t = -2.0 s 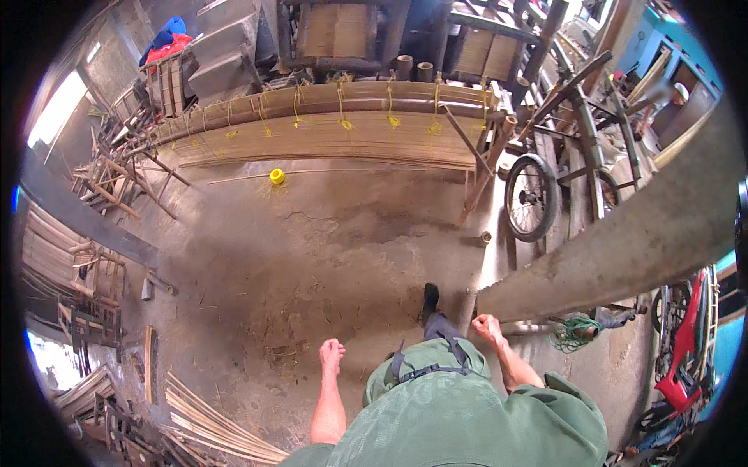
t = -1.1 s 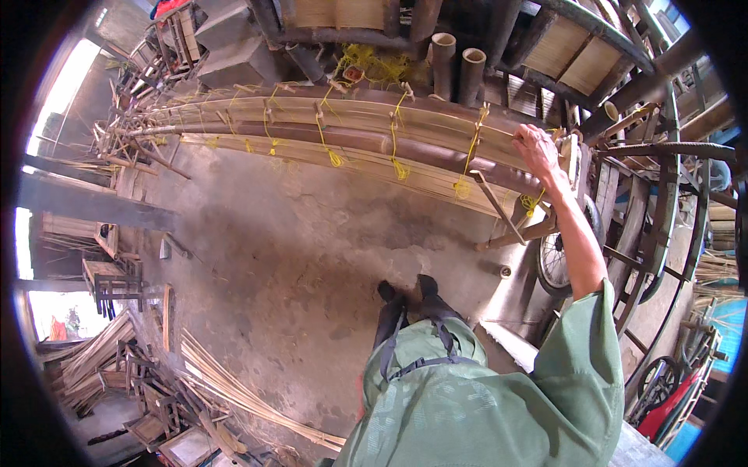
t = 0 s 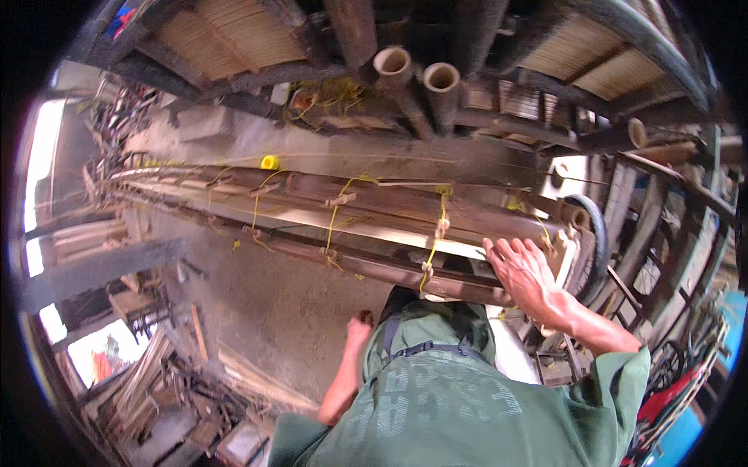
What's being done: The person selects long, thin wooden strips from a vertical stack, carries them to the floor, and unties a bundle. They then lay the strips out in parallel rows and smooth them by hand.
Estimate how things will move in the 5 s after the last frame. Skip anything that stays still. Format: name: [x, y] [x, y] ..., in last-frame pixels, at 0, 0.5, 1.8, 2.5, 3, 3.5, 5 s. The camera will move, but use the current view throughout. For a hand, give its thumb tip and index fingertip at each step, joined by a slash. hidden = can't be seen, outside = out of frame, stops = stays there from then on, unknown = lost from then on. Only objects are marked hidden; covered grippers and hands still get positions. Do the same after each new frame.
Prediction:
tied bundle of thin wooden strips: [264, 384] [264, 384] [264, 384] [264, 384] [264, 384] [264, 384] [335, 407]
left hand: [369, 315]/[369, 312] [389, 315]/[388, 312] [389, 380]/[394, 376] [403, 410]/[406, 405] [385, 448]/[393, 447] [397, 457]/[401, 457] [369, 416]/[364, 418]
right hand: [506, 272]/[491, 241] [508, 278]/[483, 248] [350, 330]/[352, 327] [310, 359]/[311, 358] [355, 421]/[354, 414] [387, 438]/[388, 433] [368, 395]/[367, 395]

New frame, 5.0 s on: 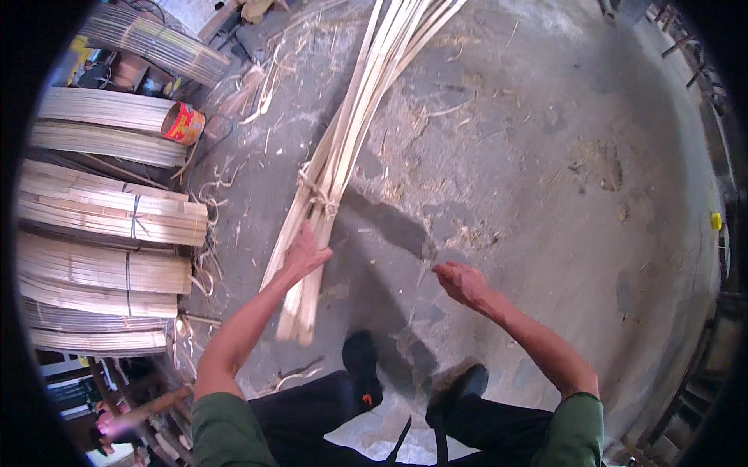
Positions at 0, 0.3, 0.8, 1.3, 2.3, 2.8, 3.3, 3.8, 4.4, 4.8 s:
tied bundle of thin wooden strips: [348, 134] [298, 105] [308, 96] [298, 117] [282, 190] stops
bundle of long pale wooden strips: [323, 158] [323, 158] [323, 158] [323, 158] [323, 158] [364, 165] [343, 214] [376, 225] [399, 227] [401, 224]
thin fiber tie: [306, 179] [306, 179] [306, 179] [306, 179] [306, 179] [344, 178] [342, 232] [366, 256] [383, 266] [383, 262]
left hand: [326, 251]/[308, 224] [261, 225]/[241, 198] [304, 246]/[285, 220] [284, 231]/[264, 211] [332, 246]/[307, 226] [340, 269]/[319, 250] [347, 320]/[325, 306] [368, 319]/[343, 307] [390, 326]/[366, 317] [390, 327]/[366, 318]
right hand: [443, 277]/[438, 272] [435, 250]/[434, 248] [452, 245]/[453, 242] [460, 242]/[460, 240] [465, 235]/[468, 236] [426, 198]/[427, 197] [384, 149]/[371, 146] [405, 220]/[415, 227] [380, 264]/[387, 254] [375, 252]/[383, 246]

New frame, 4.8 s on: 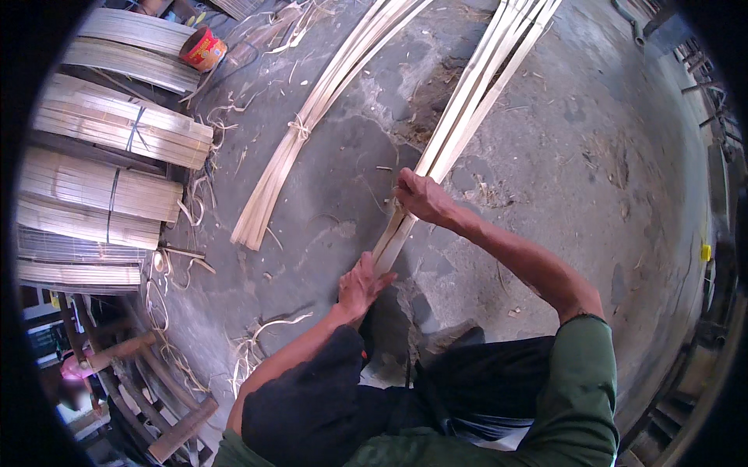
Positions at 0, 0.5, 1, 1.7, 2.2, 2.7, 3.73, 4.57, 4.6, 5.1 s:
bundle of long pale wooden strips: [437, 158] [440, 161] [438, 165] [430, 159] [429, 165] [424, 164] [454, 124] [462, 97] [465, 95] [501, 83]
thin fiber tie: [400, 204] [406, 210] [402, 214] [395, 201] [398, 205] [425, 158] [236, 188] hidden hidden hidden
left hand: [395, 276]/[370, 263] [390, 273]/[384, 272] [389, 272]/[383, 268] [389, 209]/[380, 204] [410, 249]/[412, 247] [388, 257]/[374, 247] [389, 252]/[378, 248] [400, 232]/[382, 218] stops
right hand: [396, 190]/[404, 187] [423, 221]/[432, 221] [424, 227]/[436, 227] [404, 197]/[406, 203] [392, 215]/[387, 225] [423, 179]/[428, 179] [372, 163]/[379, 142] [476, 71]/[481, 74] [474, 71]/[479, 74] [508, 86]/[514, 83]

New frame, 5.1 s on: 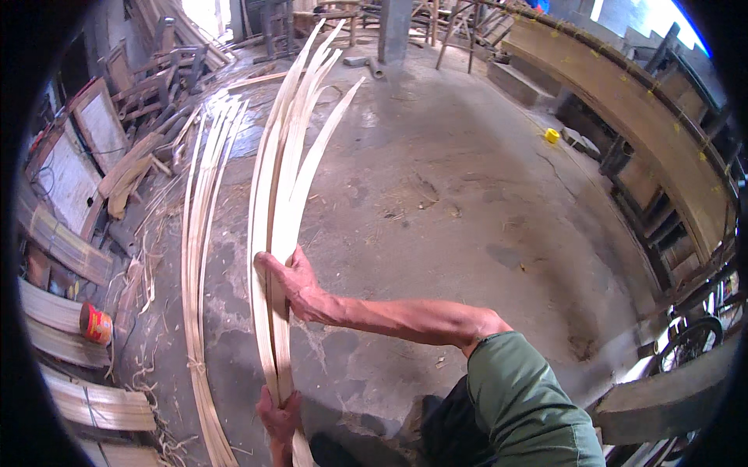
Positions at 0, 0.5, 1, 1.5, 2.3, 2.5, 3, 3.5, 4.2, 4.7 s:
bundle of long pale wooden strips: [272, 245] [306, 218] [314, 235] [271, 245] [328, 267] [346, 269] [379, 283] [409, 311] [447, 299] [429, 283]
left hand: [298, 393]/[282, 391] [311, 379]/[299, 374] [317, 382]/[303, 377] [310, 387]/[296, 386] [351, 337]/[345, 340] [369, 333]/[363, 336] [397, 295]/[395, 297] [424, 331]/[417, 330] [337, 319]/[329, 309] [319, 381]/[313, 359]
right hand: [262, 256]/[271, 243] [295, 231]/[307, 213] [301, 237]/[314, 223] [262, 241]/[272, 226] [373, 397]/[365, 409] [380, 410]/[379, 407] [415, 410]/[415, 404] [434, 436]/[432, 435] [472, 400]/[483, 381] [467, 398]/[477, 375]

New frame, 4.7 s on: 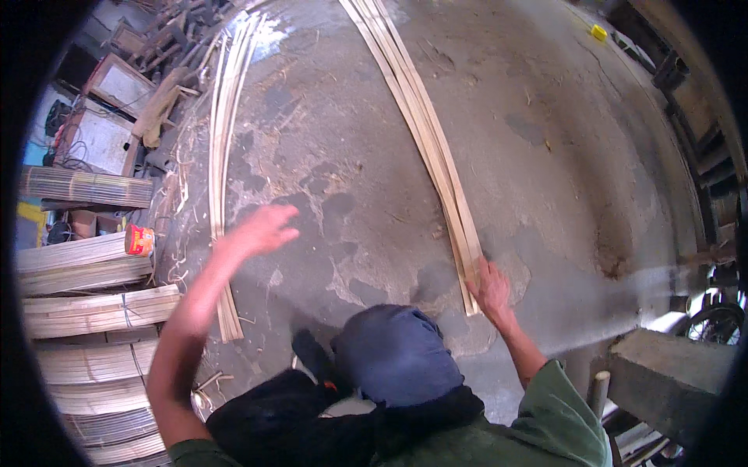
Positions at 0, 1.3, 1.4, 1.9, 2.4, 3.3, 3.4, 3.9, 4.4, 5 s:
single thin wooden strip: hidden [338, 131] [333, 143] [319, 154] [322, 160] [309, 157] stops
single thin wooden strip: hidden hidden hidden hidden hidden hidden hidden [377, 139] [357, 145] [340, 150]
left hand: [294, 234]/[295, 214] [364, 227]/[377, 229] [364, 233]/[376, 235] [376, 244]/[378, 248] [376, 248]/[369, 248] [384, 253]/[368, 233] [386, 254]/[371, 234] [386, 253]/[373, 234] [375, 244]/[369, 230] [360, 221]/[367, 223]
right hand: [468, 283]/[483, 257] [417, 260]/[424, 241] [409, 263]/[416, 242] [385, 265]/[390, 246] [385, 269]/[387, 251] [471, 266]/[480, 250] [469, 267]/[478, 252] [418, 272]/[424, 258] [388, 261]/[395, 244] [372, 273]/[374, 249]

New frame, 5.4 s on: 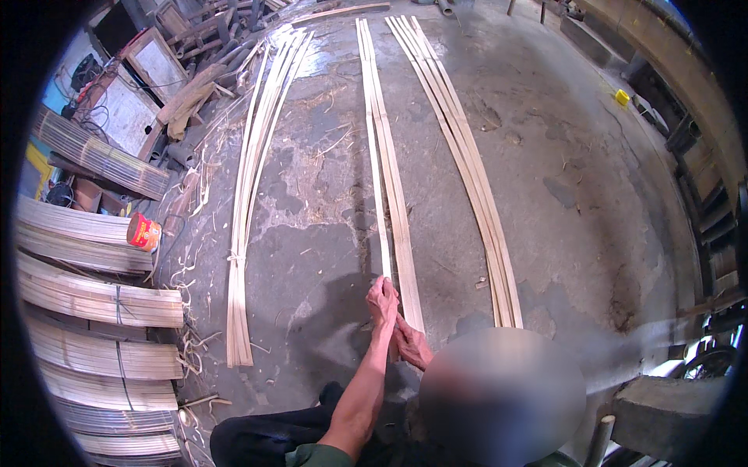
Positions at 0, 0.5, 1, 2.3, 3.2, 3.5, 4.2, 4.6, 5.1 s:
single thin wooden strip: [378, 187] [372, 199] [365, 193] [365, 192] [367, 188] [367, 190] [369, 196] [360, 202] [357, 197]
single thin wooden strip: hidden hidden hidden [410, 194] [378, 189] [377, 192] [377, 195] [369, 203] [366, 198]
left hand: [387, 278]/[393, 285] [383, 280]/[378, 280] [372, 280]/[362, 274] [394, 285]/[378, 272] [379, 274]/[375, 276] [379, 278]/[376, 279] [383, 281]/[382, 294] [371, 287]/[372, 296] [369, 289]/[359, 288]
right hand: [396, 330]/[395, 310] [492, 315]/[501, 300] [501, 320]/[510, 303] [427, 314]/[438, 294] [392, 323]/[401, 303] [393, 321]/[401, 300] [390, 319]/[394, 299] [400, 322]/[399, 306] [515, 321]/[524, 312]

